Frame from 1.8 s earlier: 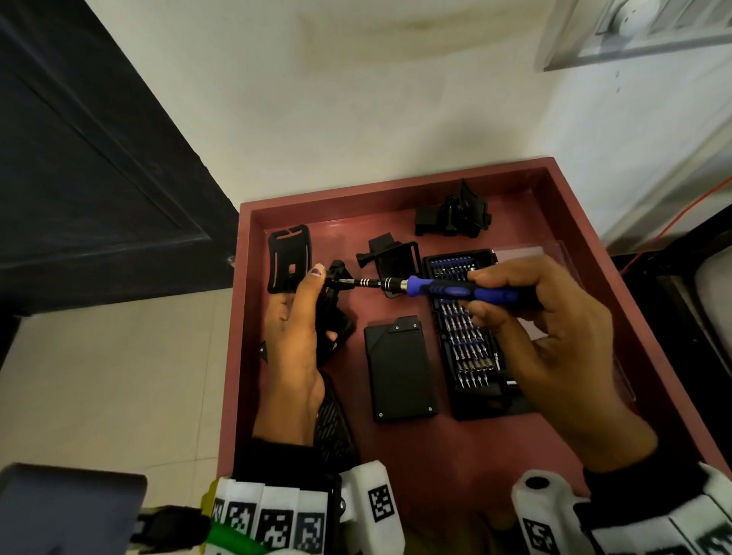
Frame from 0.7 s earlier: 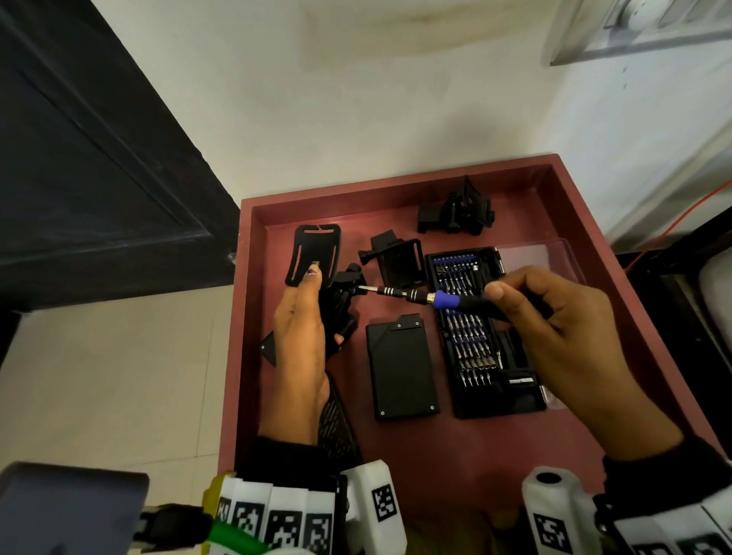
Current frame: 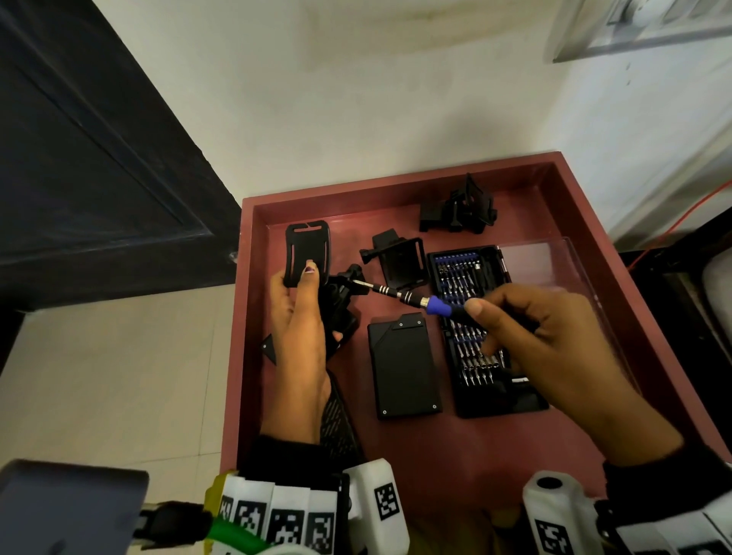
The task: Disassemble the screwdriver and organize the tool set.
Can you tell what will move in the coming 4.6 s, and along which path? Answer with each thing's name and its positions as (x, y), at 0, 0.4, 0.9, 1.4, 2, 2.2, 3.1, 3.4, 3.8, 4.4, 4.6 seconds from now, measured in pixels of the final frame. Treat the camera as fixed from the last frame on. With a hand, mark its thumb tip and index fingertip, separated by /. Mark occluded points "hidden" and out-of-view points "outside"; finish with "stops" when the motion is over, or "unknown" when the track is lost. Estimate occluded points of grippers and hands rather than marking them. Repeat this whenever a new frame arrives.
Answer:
blue and black screwdriver: (446, 309) (443, 310) (452, 308) (456, 319) (443, 310) (438, 315) (441, 317) (456, 312) (484, 278) (487, 273) (491, 271)
black mount with slotted plate: (321, 274) (319, 274) (326, 272) (338, 274) (317, 273) (318, 275) (317, 273) (330, 270) (304, 232) (301, 238) (302, 241)
silver screwdriver bit: (364, 284) (361, 283) (368, 287) (376, 294) (358, 289) (358, 293) (362, 289) (376, 289) (417, 228) (424, 223) (429, 221)
left hand: (311, 264)/(316, 260) (306, 264)/(309, 257) (316, 265)/(311, 252) (329, 267)/(323, 252) (303, 268)/(298, 256) (304, 268)/(298, 256) (322, 264)/(301, 247) (355, 315)/(307, 254) (315, 276)/(301, 243) (311, 275)/(293, 251) (297, 283)/(266, 255)
right hand: (466, 316)/(467, 315) (460, 322)/(460, 326) (462, 322)/(463, 323) (471, 311)/(467, 345) (453, 329)/(454, 315) (448, 333)/(445, 328) (447, 322)/(446, 330) (464, 315)/(467, 324) (495, 273)/(481, 302) (495, 273)/(483, 294) (499, 271)/(490, 292)

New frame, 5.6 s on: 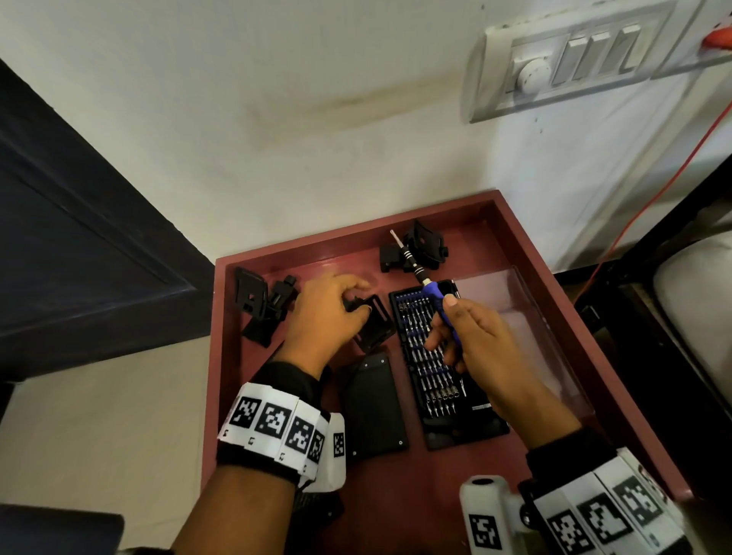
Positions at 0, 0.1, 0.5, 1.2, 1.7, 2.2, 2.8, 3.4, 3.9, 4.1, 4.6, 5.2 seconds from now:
blue and black screwdriver: (438, 299) (439, 297) (444, 289) (403, 309) (399, 315) (395, 335) (400, 331) (399, 335) (400, 345) stops
black phone clamp mount: (371, 319) (373, 319) (367, 282) (369, 333) (344, 320) (259, 315) (269, 314) stops
silver screwdriver bit: (396, 238) (398, 238) (424, 216) (381, 246) (380, 255) (310, 317) (320, 314) (323, 319) stops
left hand: (364, 304)/(371, 286) (365, 302)/(370, 289) (355, 310)/(373, 300) (299, 331)/(252, 307) (326, 301)/(341, 295) (254, 304)/(238, 309) (272, 304)/(252, 304) (277, 307)/(260, 303) (284, 306)/(262, 295) stops
right hand: (447, 296)/(432, 326) (447, 296)/(433, 326) (423, 298)/(407, 304) (386, 333)/(362, 329) (399, 307)/(364, 346) (406, 356)/(405, 330) (410, 345)/(404, 323) (399, 335)/(405, 338) (408, 370)/(416, 348) (410, 353)/(413, 355) (404, 338)/(413, 351) (390, 372)/(401, 339)

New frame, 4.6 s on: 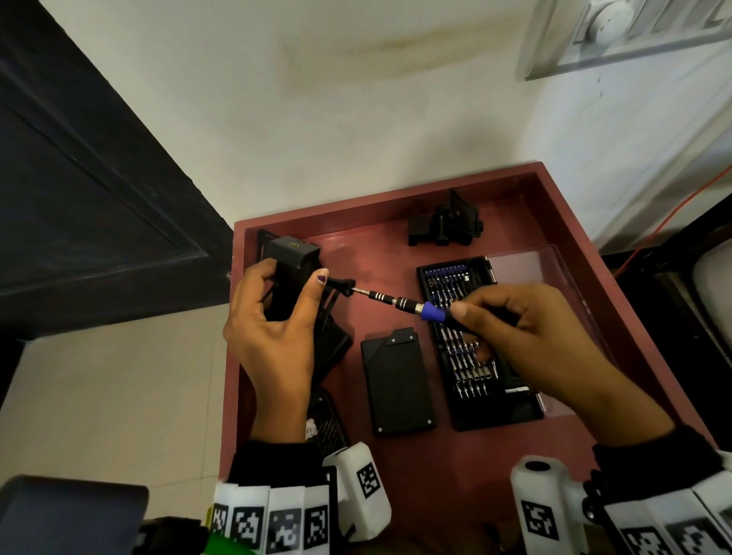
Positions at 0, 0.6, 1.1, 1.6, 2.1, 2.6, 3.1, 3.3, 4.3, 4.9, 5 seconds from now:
blue and black screwdriver: (441, 316) (439, 321) (441, 323) (438, 318) (438, 323) (433, 320) (440, 334) (438, 334) (535, 280) (561, 264) (563, 261)
black phone clamp mount: (300, 279) (302, 279) (305, 278) (302, 275) (306, 275) (302, 275) (311, 274) (304, 272) (338, 273) (342, 256) (337, 256)
silver screwdriver bit: (360, 291) (360, 292) (362, 293) (358, 289) (361, 290) (356, 288) (363, 297) (360, 295) (479, 228) (515, 205) (518, 201)
left hand: (316, 271)/(289, 259) (316, 271)/(289, 262) (319, 271)/(292, 260) (316, 270)/(289, 261) (325, 273)/(286, 251) (316, 273)/(279, 251) (324, 277)/(286, 248) (320, 276)/(281, 246) (370, 246)/(343, 242) (391, 230)/(341, 207) (420, 205)/(377, 182)
right hand: (448, 312)/(456, 326) (432, 347)/(444, 314) (438, 340)/(444, 334) (444, 329)/(439, 329) (452, 311)/(445, 293) (432, 343)/(436, 332) (445, 341)/(451, 348) (448, 342)/(447, 353) (535, 283)/(536, 293) (561, 263)/(563, 274) (562, 262)/(562, 273)

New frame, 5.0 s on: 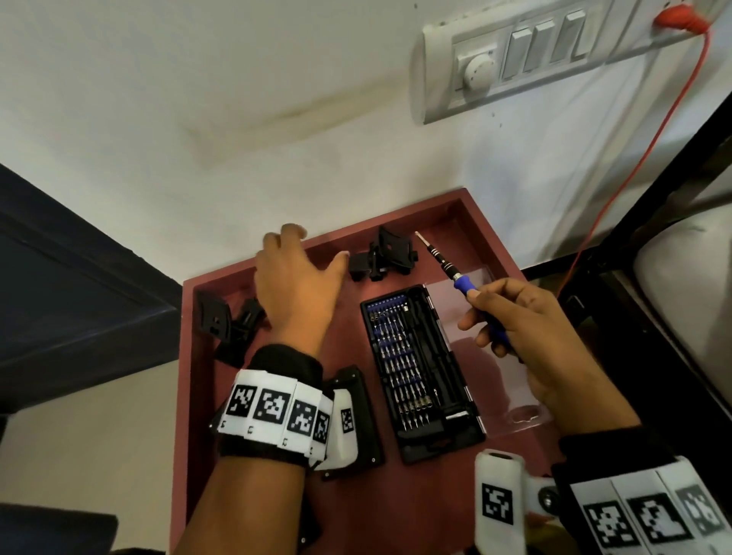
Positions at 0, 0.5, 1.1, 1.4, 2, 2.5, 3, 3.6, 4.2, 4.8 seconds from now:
blue and black screwdriver: (470, 291) (464, 292) (404, 353) (396, 351) (401, 358) (402, 354) (390, 359) (382, 374) (379, 373) (370, 387)
black phone clamp mount: (302, 292) (280, 294) (280, 294) (280, 294) (280, 294) (280, 294) (280, 294) hidden hidden hidden
black phone clamp mount: (384, 255) (390, 253) (259, 314) (290, 316) (271, 324) (271, 326) (269, 329) (261, 331) (259, 329) (255, 330)
silver screwdriver bit: (422, 239) (418, 242) (309, 334) (315, 333) (314, 349) (315, 345) (310, 353) (306, 366) (303, 365) (298, 368)
left hand: (343, 250)/(301, 232) (388, 249)/(382, 243) (250, 343)/(229, 309) (276, 356)/(270, 337) (248, 335)/(251, 318) (238, 324)/(262, 311) (268, 342)/(260, 322) (276, 347)/(256, 326) (272, 343)/(254, 322) (268, 344)/(251, 322)
right hand: (470, 291)/(470, 301) (466, 292)/(467, 303) (405, 377)/(409, 367) (400, 371)/(400, 364) (412, 382)/(405, 370) (411, 376)/(402, 364) (396, 382)/(388, 361) (390, 366)/(371, 367) (377, 388)/(381, 386) (362, 391)/(371, 405)

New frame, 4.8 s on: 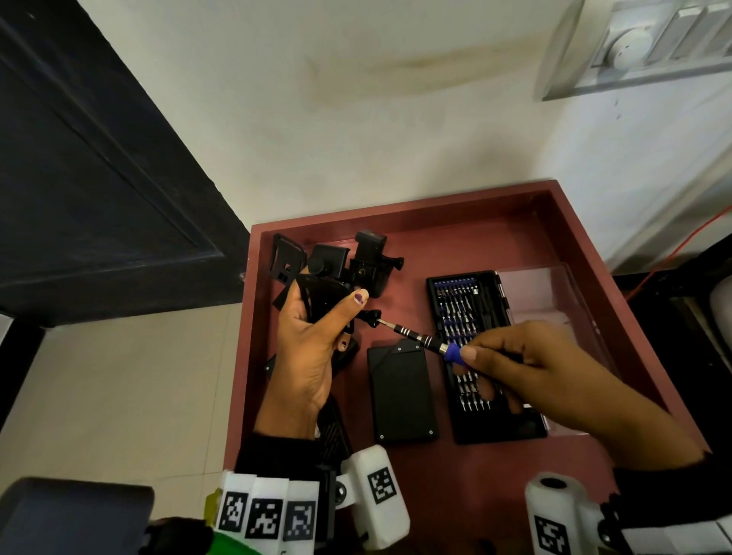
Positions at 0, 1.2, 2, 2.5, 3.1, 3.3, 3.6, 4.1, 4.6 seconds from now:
blue and black screwdriver: (462, 356) (454, 364) (457, 344) (457, 345) (449, 341) (459, 346) (458, 338) (457, 344) (471, 343)
black phone clamp mount: (347, 278) (343, 278) (344, 277) (344, 277) (343, 276) (343, 277) (345, 275) (348, 275) (362, 281)
silver screwdriver bit: (387, 324) (380, 324) (384, 323) (384, 321) (382, 320) (384, 322) (384, 321) (388, 322) (402, 326)
left hand: (360, 294)/(340, 271) (355, 296)/(334, 275) (370, 298)/(337, 274) (361, 297)/(337, 271) (367, 295)/(335, 269) (365, 298)/(340, 271) (361, 299)/(338, 266) (368, 302)/(341, 264) (366, 293)/(359, 269)
right hand: (457, 358)/(457, 375) (438, 389)/(458, 367) (436, 347)/(454, 359) (435, 351)/(457, 363) (434, 340)/(434, 333) (440, 361)/(449, 346) (438, 355)/(447, 351) (441, 344)/(449, 364) (456, 345)/(465, 359)

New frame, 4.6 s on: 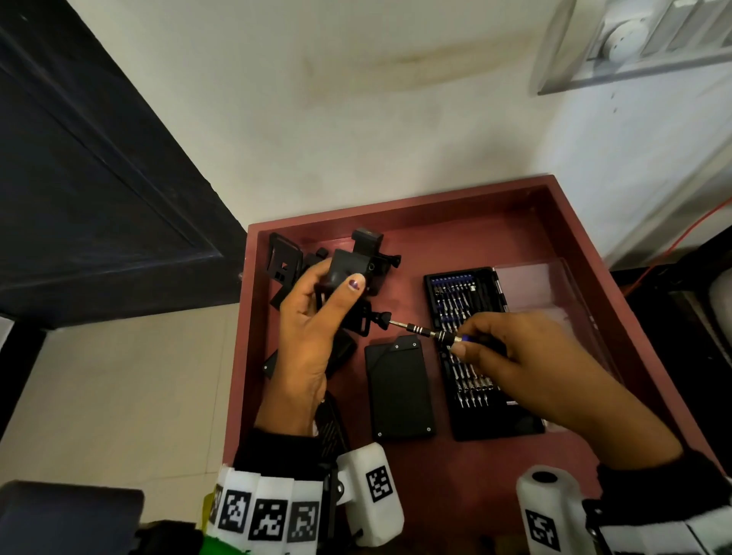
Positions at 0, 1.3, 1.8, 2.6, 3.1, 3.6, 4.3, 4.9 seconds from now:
blue and black screwdriver: (467, 340) (569, 306) (525, 327) (579, 285) (512, 322) (510, 309) (528, 282) (501, 319)
black phone clamp mount: (357, 279) (452, 224) stops
silver screwdriver bit: (398, 324) (513, 264) (450, 298) (350, 294) (388, 320) (393, 324) stops
left hand: (361, 291)/(354, 267) (452, 263)/(437, 191) (440, 282)/(451, 287) (347, 288)/(357, 304) (389, 321)/(394, 327) (397, 328)/(399, 327) stops
right hand: (452, 342)/(461, 356) (547, 302)/(553, 312) (505, 337)/(511, 335) (576, 279)/(565, 276) (504, 316)/(507, 308) (506, 301)/(514, 284) (525, 288)/(524, 277) (507, 331)/(491, 314)

